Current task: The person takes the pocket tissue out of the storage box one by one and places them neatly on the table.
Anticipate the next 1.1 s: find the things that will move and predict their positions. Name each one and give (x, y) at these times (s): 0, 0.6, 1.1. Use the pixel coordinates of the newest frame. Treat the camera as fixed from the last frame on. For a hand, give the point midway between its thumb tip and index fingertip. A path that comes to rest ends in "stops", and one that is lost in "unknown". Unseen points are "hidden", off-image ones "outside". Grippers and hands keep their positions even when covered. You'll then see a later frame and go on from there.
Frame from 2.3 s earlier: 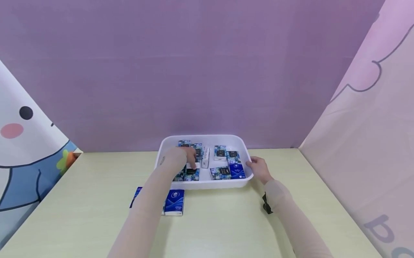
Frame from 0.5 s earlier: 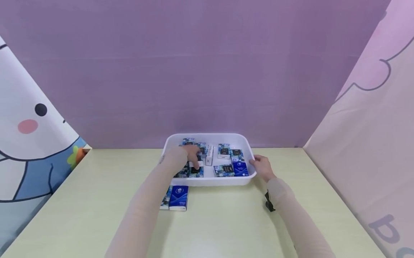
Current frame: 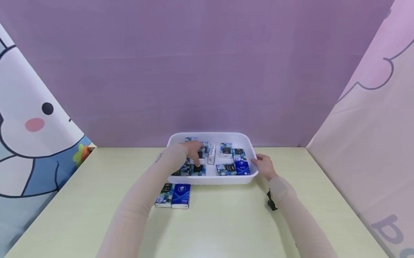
left hand: (201, 155) (202, 156) (203, 163)

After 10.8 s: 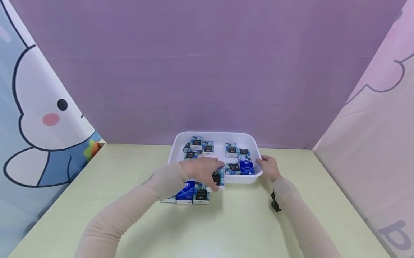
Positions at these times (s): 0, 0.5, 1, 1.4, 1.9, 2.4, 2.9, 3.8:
blue floral pocket tissue pack: (218, 178) (223, 189) (224, 196) (222, 196) (221, 196) (220, 194) (220, 194) (217, 193)
left hand: (222, 177) (227, 188) (228, 196) (225, 197) (223, 197) (221, 196) (219, 196) (223, 170)

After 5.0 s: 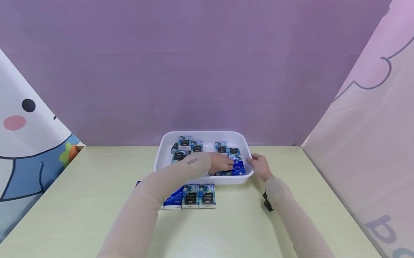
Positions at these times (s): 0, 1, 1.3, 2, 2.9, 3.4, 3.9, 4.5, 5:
blue floral pocket tissue pack: (224, 172) (224, 173) (223, 173) (222, 165) (225, 157) (230, 181) (232, 198) (231, 205) (229, 202)
left hand: (223, 172) (225, 175) (226, 173) (222, 167) (227, 156) (232, 181) (235, 198) (233, 206) (230, 203)

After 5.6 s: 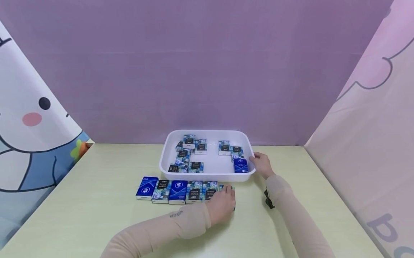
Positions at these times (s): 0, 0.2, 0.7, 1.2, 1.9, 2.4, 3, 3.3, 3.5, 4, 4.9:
left hand: (229, 198) (229, 196) (227, 195) (226, 195) (225, 197) (210, 182) (195, 167) stops

